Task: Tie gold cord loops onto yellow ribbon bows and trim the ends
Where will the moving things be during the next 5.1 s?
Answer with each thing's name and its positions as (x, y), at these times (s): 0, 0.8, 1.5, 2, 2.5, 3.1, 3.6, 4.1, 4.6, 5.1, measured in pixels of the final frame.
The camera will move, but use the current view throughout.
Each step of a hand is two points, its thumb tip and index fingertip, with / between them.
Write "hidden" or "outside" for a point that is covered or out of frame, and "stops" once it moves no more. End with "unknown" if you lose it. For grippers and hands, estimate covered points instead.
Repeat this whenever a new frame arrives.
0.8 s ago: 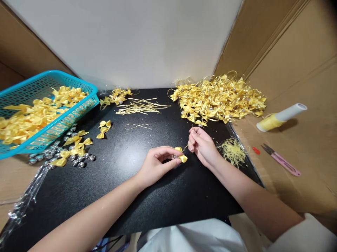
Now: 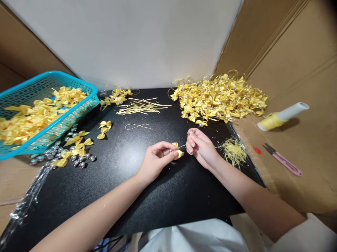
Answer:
yellow ribbon bow with silver bell and wire: (177, 150) (179, 152) (176, 159) (175, 163) (172, 166) stops
gold cord piece: hidden hidden hidden hidden hidden hidden (168, 133) (166, 142) (168, 148) (168, 151)
left hand: (179, 153)/(177, 150) (179, 155)/(178, 144) (182, 169)/(187, 162) (170, 153)/(170, 157) (160, 141)/(160, 147) (155, 135)/(156, 134) (157, 132)/(160, 132) (164, 139)/(169, 136) (168, 140)/(168, 141) (171, 142)/(169, 142)
right hand: (188, 131)/(190, 134) (190, 129)/(194, 132) (173, 135)/(174, 139) (139, 116)/(142, 112) (142, 116)/(143, 108) (149, 112)/(151, 112) (178, 132)/(179, 134) (175, 145)/(169, 145) (171, 151)/(176, 148) (170, 154)/(176, 151)

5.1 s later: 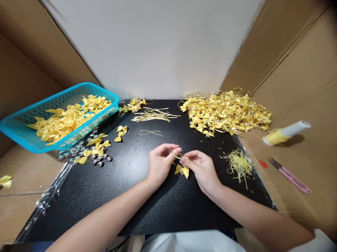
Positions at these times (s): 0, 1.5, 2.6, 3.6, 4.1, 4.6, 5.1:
gold cord piece: (178, 157) (180, 160) (181, 164) stops
left hand: (181, 149)/(179, 149) (182, 155)/(184, 157) (187, 159)/(186, 158) (183, 154)/(182, 157) stops
right hand: (181, 159)/(185, 157) (186, 155)/(187, 153) stops

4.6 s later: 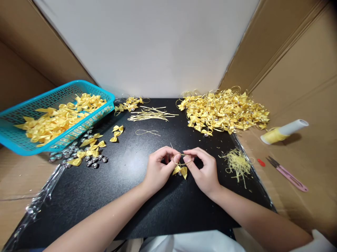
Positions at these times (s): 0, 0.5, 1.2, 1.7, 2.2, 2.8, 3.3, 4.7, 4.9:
yellow ribbon bow with silver bell and wire: (180, 171) (180, 171) (180, 171) (180, 171) (182, 171) (183, 159) (182, 158) (180, 160) (179, 154)
gold cord piece: (179, 163) (179, 163) (180, 163) (179, 165) (182, 159) (182, 165) (184, 164) (182, 155) (183, 159)
left hand: (180, 156)/(180, 159) (181, 155)/(180, 158) (181, 156)/(180, 159) (181, 157)/(181, 159) (180, 172)/(176, 167) (179, 160)/(179, 162) (182, 163)/(180, 165) (183, 162)/(178, 170) (181, 156)/(176, 162)
right hand: (184, 157)/(183, 156) (185, 156)/(185, 162) (185, 155)/(184, 160) (185, 156)/(185, 162) (187, 156)/(186, 161) (186, 159)/(185, 163) (187, 158)/(187, 162) (185, 159)/(186, 164) (192, 162)/(192, 168)

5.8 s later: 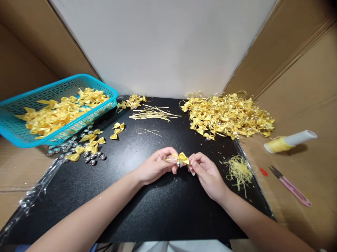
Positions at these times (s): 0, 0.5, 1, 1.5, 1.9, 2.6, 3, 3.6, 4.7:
yellow ribbon bow with silver bell and wire: (180, 159) (184, 165) (189, 171) (184, 159) (183, 158) (182, 158) (183, 158) (183, 160) (183, 161)
gold cord piece: (171, 160) (174, 167) (179, 174) (174, 160) (173, 160) (173, 158) (173, 158) (174, 160) (173, 162)
left hand: (180, 160)/(176, 161) (184, 165)/(180, 168) (190, 171)/(185, 175) (185, 162)/(181, 163) (184, 161)/(180, 163) (183, 159)/(179, 163) (182, 159)/(180, 162) (183, 162)/(180, 164) (183, 165)/(179, 166)
right hand: (192, 162)/(191, 167) (188, 156)/(189, 161) (190, 154)/(193, 157) (193, 166)/(190, 169) (191, 165)/(186, 167) (192, 164)/(188, 167) (192, 164)/(189, 168) (192, 164)/(189, 169) (192, 166)/(191, 171)

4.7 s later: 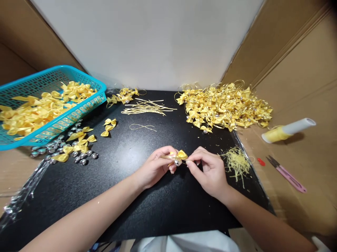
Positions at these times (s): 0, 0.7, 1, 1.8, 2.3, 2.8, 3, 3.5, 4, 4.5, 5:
gold cord piece: (168, 157) (170, 162) (169, 163) (168, 157) (167, 157) (168, 158) (168, 158) (167, 156) (167, 154) (167, 152) (166, 151)
right hand: (189, 160)/(188, 166) (189, 162)/(188, 168) (187, 161)/(186, 167) (187, 159)/(186, 165) (187, 160)/(186, 167) (188, 160)/(186, 168) (187, 160)/(185, 168) (185, 159)/(184, 166) (184, 158)/(184, 163) stops

